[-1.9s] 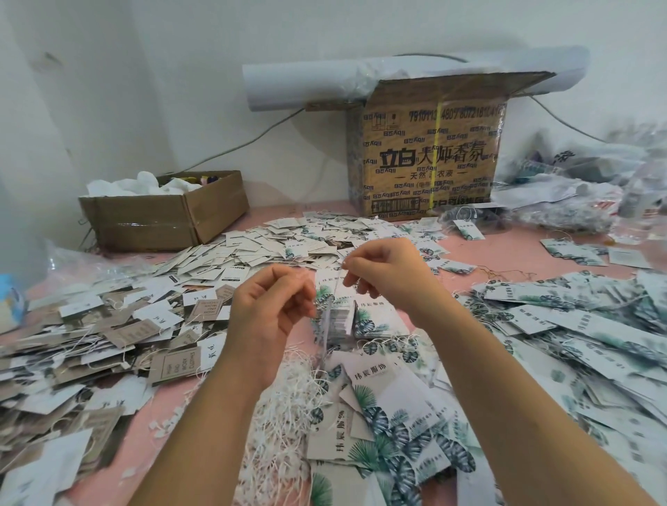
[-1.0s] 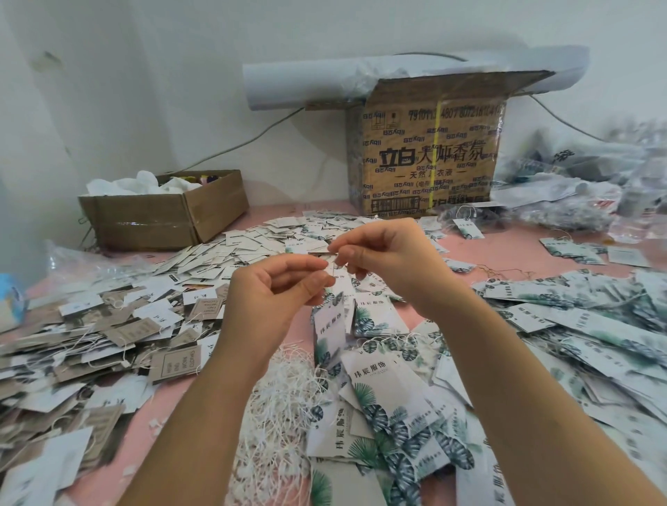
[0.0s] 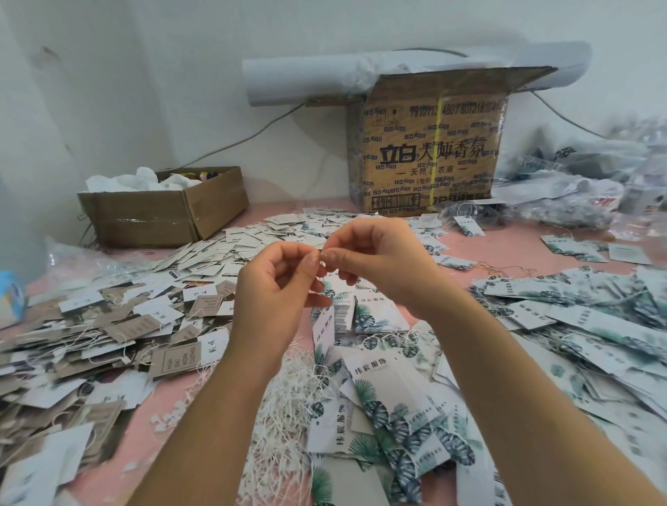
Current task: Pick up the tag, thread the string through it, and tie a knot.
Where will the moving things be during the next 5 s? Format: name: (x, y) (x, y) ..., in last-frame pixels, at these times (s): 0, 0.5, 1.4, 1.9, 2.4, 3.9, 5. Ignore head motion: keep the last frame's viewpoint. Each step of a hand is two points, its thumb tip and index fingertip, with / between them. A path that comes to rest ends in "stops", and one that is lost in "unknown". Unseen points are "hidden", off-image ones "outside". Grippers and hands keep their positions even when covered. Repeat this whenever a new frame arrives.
white leaf-print tag: (324, 332) (332, 341) (326, 283) (384, 351) (392, 373) (382, 376) (382, 376)
white string: hidden hidden hidden hidden (313, 363) (322, 317) (358, 273)
left hand: (314, 253)/(320, 254) (328, 263)/(322, 272) (319, 281)/(296, 246) (314, 303)/(316, 314) (311, 355)/(313, 358) (326, 309)/(328, 308) (316, 303)/(328, 314)
right hand: (319, 257)/(321, 256) (319, 256)/(320, 259) (344, 284)/(323, 283) (382, 333)/(372, 331) (390, 351)/(385, 349) (326, 313)/(325, 310) (401, 245)/(397, 233)

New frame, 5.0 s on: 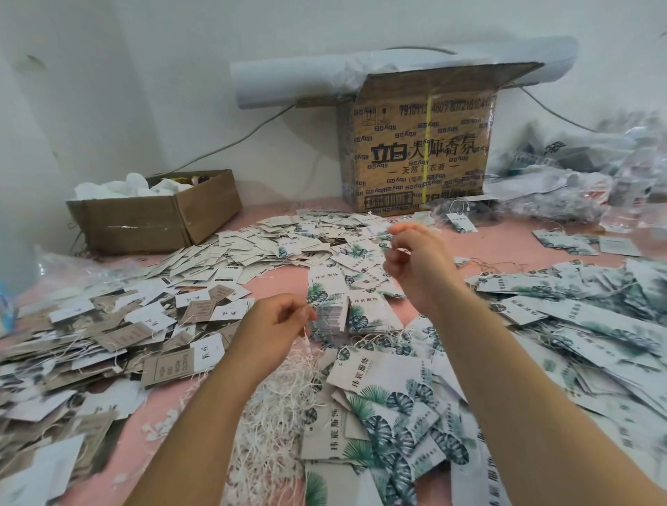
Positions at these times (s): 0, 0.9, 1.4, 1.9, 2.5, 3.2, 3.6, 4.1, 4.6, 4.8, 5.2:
white leaf-print tag: (327, 284) (327, 284) (326, 284) (310, 288) (303, 304) (305, 303) (310, 306) (308, 306) (306, 304) (296, 298) (284, 293)
white leaf-print tag: (372, 313) (372, 313) (372, 313) (372, 313) (372, 313) (368, 308) (367, 307) (369, 302) (358, 263) (323, 287) (313, 287)
left hand: (307, 305)/(320, 316) (305, 320)/(309, 321) (331, 335)/(317, 296) (311, 289)/(311, 271) (298, 312)/(287, 291) (299, 308)/(299, 300) (303, 311)/(302, 304) (301, 310)/(299, 299) (295, 302)/(296, 299) (298, 291)/(301, 288) (296, 287)/(299, 282)
right hand: (391, 245)/(387, 233) (363, 292)/(340, 274) (350, 293)/(337, 283) (342, 282)/(333, 279) (357, 313)/(391, 318) (367, 305)/(391, 320) (360, 311)/(394, 317) (372, 309)/(394, 313) (360, 276)/(383, 285) (331, 291)/(356, 301) (332, 260)/(335, 272)

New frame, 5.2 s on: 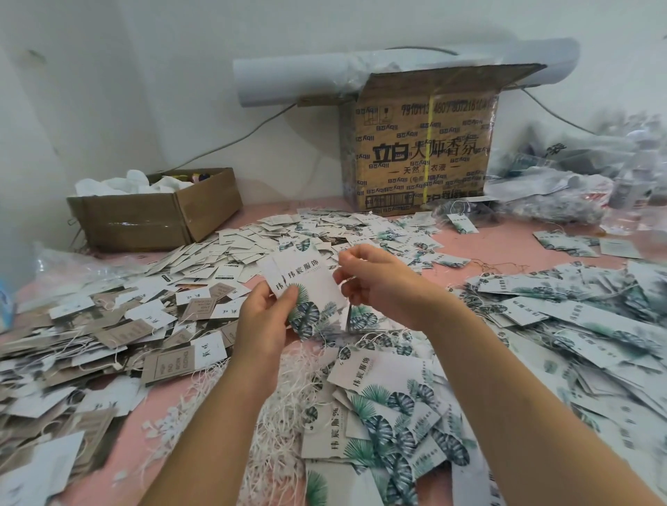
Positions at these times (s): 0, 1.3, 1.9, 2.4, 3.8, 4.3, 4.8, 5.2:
white leaf-print tag: (287, 291) (310, 294) (319, 301) (319, 301) (312, 283) (323, 287) (329, 289) (331, 292)
white leaf-print tag: (316, 285) (330, 293) (340, 302) (341, 303) (329, 283) (336, 285) (336, 289) (334, 292)
white string: hidden hidden hidden hidden (334, 248) (324, 246) (320, 247) (311, 258)
left hand: (298, 286)/(301, 281) (315, 284)/(329, 281) (326, 290)/(337, 292) (325, 289)/(334, 291) (322, 265)/(321, 238) (335, 287)/(321, 252) (319, 266)/(320, 244) (305, 265)/(308, 247)
right hand: (334, 259)/(338, 271) (332, 295)/(337, 301) (329, 300)/(325, 310) (331, 288)/(339, 299) (336, 240)/(336, 240) (329, 240)/(329, 241) (326, 240)/(326, 241) (313, 246)/(312, 245)

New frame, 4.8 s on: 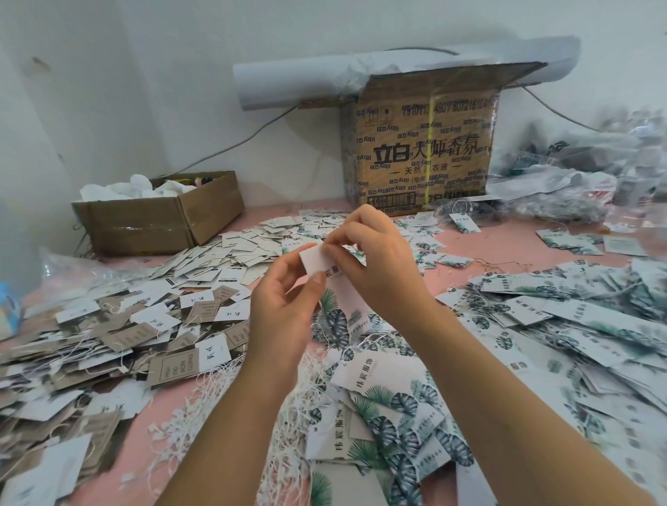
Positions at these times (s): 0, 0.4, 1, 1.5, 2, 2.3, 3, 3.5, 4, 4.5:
white leaf-print tag: (331, 291) (333, 294) (320, 297) (280, 314) (296, 323) (313, 325) (328, 334) stops
white leaf-print tag: (338, 291) (336, 294) (324, 297) (282, 314) (298, 323) (315, 325) (330, 334) stops
white string: (322, 249) (312, 260) (305, 300) (306, 265) (322, 275) (322, 277) (325, 285) stops
left hand: (321, 268)/(321, 246) (307, 267)/(310, 250) (299, 263)/(308, 260) (248, 262)/(247, 259) (281, 267)/(276, 251) (306, 270)/(302, 257) (313, 268)/(324, 272) (317, 270)/(327, 275) (328, 271)/(334, 280) (323, 265)/(330, 276)
right hand: (327, 242)/(327, 243) (315, 248)/(314, 248) (301, 264)/(298, 261) (346, 261)/(347, 267) (362, 253)/(362, 247) (331, 262)/(329, 259) (317, 268)/(316, 268) (314, 274)/(316, 270) (325, 268)/(318, 267) (321, 267)/(318, 267)

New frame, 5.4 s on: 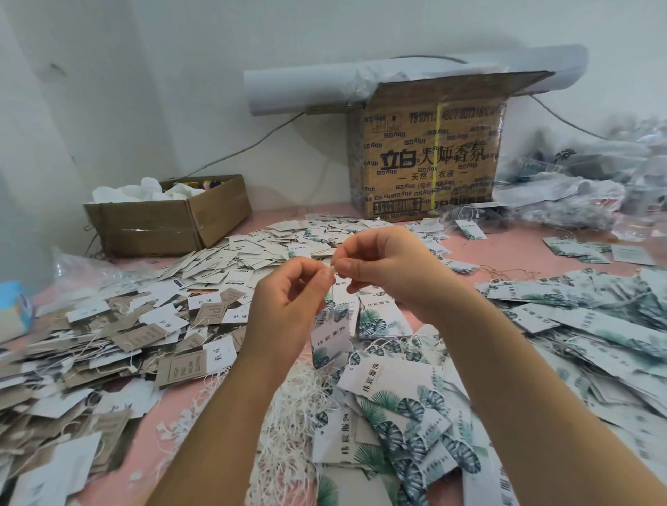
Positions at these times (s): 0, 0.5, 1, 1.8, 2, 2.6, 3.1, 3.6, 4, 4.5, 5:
white leaf-print tag: (330, 339) (340, 343) (330, 341) (327, 320) (328, 300) (371, 345) (394, 372) (387, 369) stops
white leaf-print tag: (332, 339) (342, 343) (332, 341) (330, 320) (330, 300) (373, 346) (395, 372) (387, 368) stops
white string: (336, 285) (339, 290) (328, 282) (346, 257) hidden hidden hidden hidden hidden hidden hidden
white string: hidden hidden hidden hidden hidden hidden hidden (319, 349) (329, 322) (332, 287) (353, 283)
left hand: (330, 268)/(337, 282) (340, 281)/(343, 295) (329, 265)/(326, 271) (318, 300)/(317, 297) (312, 281)/(308, 276) (290, 311)/(293, 316) (324, 355)/(331, 339) (319, 341)/(321, 344) (324, 311)/(330, 313) (325, 307)/(323, 318) (316, 317)/(324, 323)
right hand: (330, 269)/(330, 268) (334, 277)/(334, 281) (321, 266)/(323, 273) (356, 236)/(355, 235) (353, 265)/(345, 266) (366, 326)/(356, 319) (389, 355)/(393, 345) (365, 328)/(374, 325) (323, 308)/(325, 312) (347, 252)/(345, 261) (395, 241)/(401, 247)

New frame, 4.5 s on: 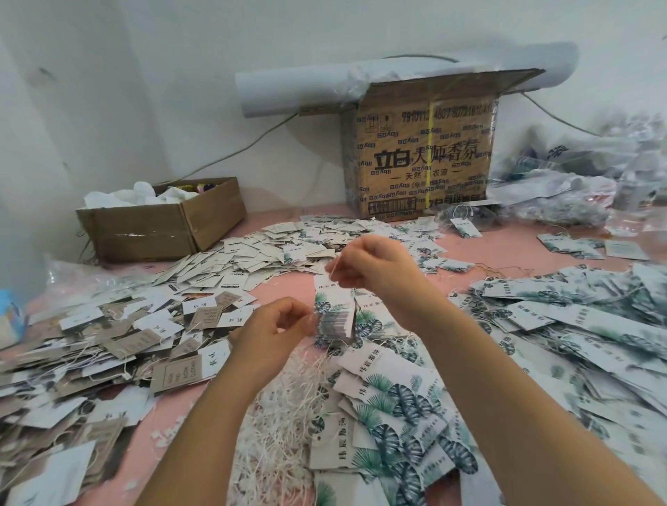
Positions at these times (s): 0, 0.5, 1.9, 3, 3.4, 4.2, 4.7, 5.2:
white leaf-print tag: (333, 294) (333, 294) (333, 294) (335, 287) (324, 289) (302, 310) (302, 310) (302, 295)
white leaf-print tag: (377, 319) (377, 319) hidden hidden hidden (374, 310) (361, 267) (321, 293)
white string: (326, 289) (347, 285) hidden hidden hidden hidden hidden hidden
left hand: (320, 310)/(317, 321) (311, 320)/(319, 326) (301, 324)/(296, 316) (342, 340)/(326, 282) (294, 285)/(317, 278) (297, 316)/(288, 311) (297, 313)/(287, 298) (321, 302)/(319, 294)
right hand: (341, 254)/(338, 263) (389, 242)/(395, 247) (341, 303)/(336, 301) (336, 289)/(339, 291) (323, 300)/(324, 298) (360, 318)/(397, 323) (368, 263)/(375, 279) (327, 289)/(341, 297)

